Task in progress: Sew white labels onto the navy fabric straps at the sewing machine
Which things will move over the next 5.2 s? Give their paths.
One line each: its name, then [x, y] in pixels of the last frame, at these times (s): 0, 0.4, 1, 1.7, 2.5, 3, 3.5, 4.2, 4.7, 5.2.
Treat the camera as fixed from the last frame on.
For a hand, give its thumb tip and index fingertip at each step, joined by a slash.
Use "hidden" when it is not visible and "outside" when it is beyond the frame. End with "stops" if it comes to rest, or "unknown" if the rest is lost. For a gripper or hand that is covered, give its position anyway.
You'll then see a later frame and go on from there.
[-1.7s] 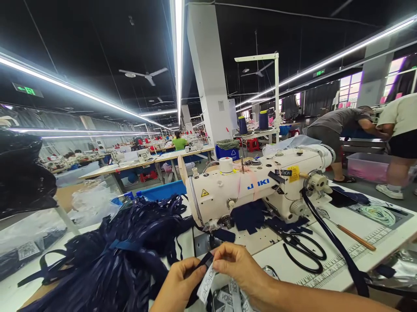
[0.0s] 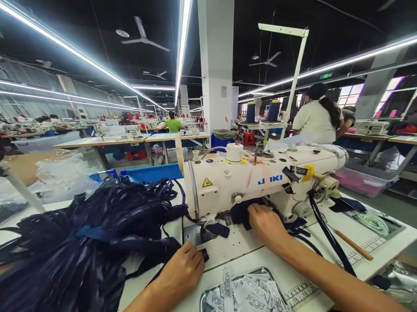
navy fabric strap: [203, 255] [201, 257] [200, 256] [205, 253] [201, 262] [209, 244] [208, 241] [208, 235] [193, 235] [197, 228]
small navy fabric patch: [245, 217] [216, 239] [209, 245] [207, 250] [204, 256] [207, 239] [206, 236] [209, 234] [203, 232] [204, 233]
left hand: [201, 259]/[199, 264] [198, 261]/[195, 269] [195, 259]/[197, 264] [199, 259]/[204, 255] [196, 267]/[197, 271] [203, 255]/[208, 258] [201, 250]/[209, 251] [198, 248]/[207, 246] [179, 244]/[196, 229] [202, 241]/[204, 242]
right hand: [254, 216]/[248, 219] [226, 228]/[224, 228] [214, 243]/[211, 245] [210, 243]/[210, 250] [218, 262]/[209, 260] [220, 239]/[207, 237] [221, 239]/[205, 234] [217, 235]/[204, 229] [211, 254]/[205, 243] [214, 244]/[204, 244]

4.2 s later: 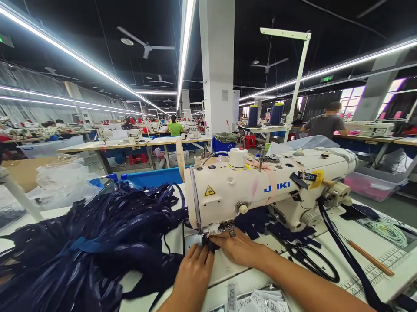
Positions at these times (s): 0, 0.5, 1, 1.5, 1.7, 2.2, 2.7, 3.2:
navy fabric strap: [211, 246] [196, 246] [200, 238] [199, 242] [198, 240] [198, 238] [192, 232] [187, 228]
left hand: [201, 261]/[211, 259] [181, 256]/[198, 239] [205, 253]/[208, 254] [197, 265]/[206, 254] [195, 265]/[206, 254] [190, 263]/[206, 250] [191, 250]/[205, 244] [188, 245]/[199, 238]
right hand: [221, 245]/[207, 239] [214, 267]/[208, 255] [218, 257]/[208, 256] [218, 261]/[209, 257] [217, 259]/[209, 256] [215, 261]/[207, 251] [215, 251]/[209, 237] [228, 264]/[221, 253]

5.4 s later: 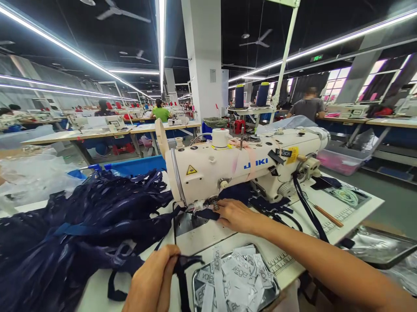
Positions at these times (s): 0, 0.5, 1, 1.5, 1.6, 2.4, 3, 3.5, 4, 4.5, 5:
navy fabric strap: [182, 263] [186, 237] [184, 245] [177, 250] [178, 251] [180, 255] [203, 228] [191, 241] stops
white printed label: hidden hidden [229, 229] [184, 239] [183, 240] [184, 257] [186, 243] [188, 235] stops
left hand: [171, 261]/[181, 257] [192, 232]/[184, 242] [193, 236]/[185, 250] [185, 241]/[187, 250] [188, 244]/[187, 252] unknown
right hand: [219, 219]/[216, 215] [237, 239]/[234, 238] [233, 236]/[241, 237] [190, 236]/[194, 257] [192, 235]/[197, 256] [182, 255]/[192, 253] [245, 192]/[240, 192] [235, 209]/[231, 209] [212, 228]/[209, 229] [215, 226]/[215, 227] [197, 235]/[196, 230]

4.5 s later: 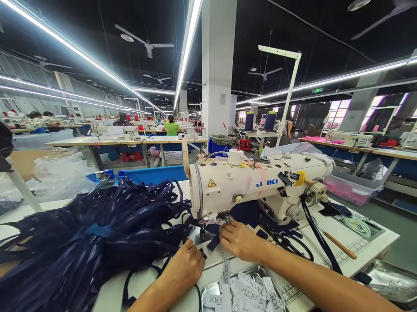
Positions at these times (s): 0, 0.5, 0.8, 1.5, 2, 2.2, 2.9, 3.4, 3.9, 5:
navy fabric strap: [203, 255] [202, 255] [203, 253] [206, 251] [201, 259] [206, 251] [209, 241] [207, 238] [190, 240] [199, 236]
small navy fabric patch: [214, 242] [207, 244] [208, 248] [208, 249] [204, 254] [207, 246] [207, 235] [207, 234] [200, 237] [205, 235]
left hand: [199, 261]/[196, 267] [197, 261]/[195, 269] [195, 257]/[196, 268] [202, 254]/[202, 260] [199, 262]/[194, 270] [198, 263]/[204, 267] [197, 254]/[208, 253] [202, 245]/[209, 247] [177, 243]/[191, 240] [190, 255]/[207, 242]
right hand: [226, 240]/[225, 243] [207, 249]/[206, 244] [212, 244]/[210, 248] [210, 244]/[209, 249] [214, 269]/[208, 260] [217, 249]/[210, 249] [220, 239]/[206, 233] [219, 237]/[206, 231] [213, 248]/[209, 243] [215, 244]/[208, 243]

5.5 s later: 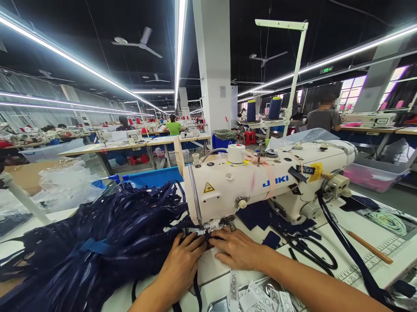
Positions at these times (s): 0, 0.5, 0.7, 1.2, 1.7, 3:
navy fabric strap: [199, 237] [195, 233] [194, 231] [191, 227] [190, 227] [188, 229]
small navy fabric patch: [208, 240] [211, 239] [213, 238] [215, 238] [214, 240] [219, 235]
left hand: [192, 258]/[209, 244] [213, 259]/[200, 249] [200, 250]/[198, 238] [196, 246]/[202, 238] [196, 245]/[203, 235] [197, 252]/[199, 246]
right hand: [217, 257]/[209, 244] [215, 242]/[210, 231] [217, 257]/[218, 238] [231, 246]/[226, 250] [229, 250]/[223, 254] [228, 244]/[228, 240]

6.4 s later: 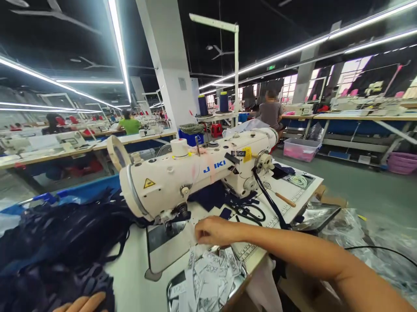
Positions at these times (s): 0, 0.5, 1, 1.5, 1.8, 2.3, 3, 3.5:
navy fabric strap: hidden hidden [127, 276] [156, 261] [149, 267] [141, 285] [143, 272] [146, 247]
white printed label: hidden hidden [217, 247] [219, 228] [196, 239] [149, 272] [150, 268] hidden
small navy fabric patch: [225, 213] [225, 213] [225, 213] [225, 213] [225, 213] [225, 213] [225, 213] [218, 227]
right hand: [199, 248]/[199, 245] [223, 266]/[210, 260] [217, 243]/[216, 249] [221, 221]/[215, 215] [198, 233]/[205, 232] [157, 257]/[158, 258] [157, 265]/[153, 254] [220, 228]/[215, 227]

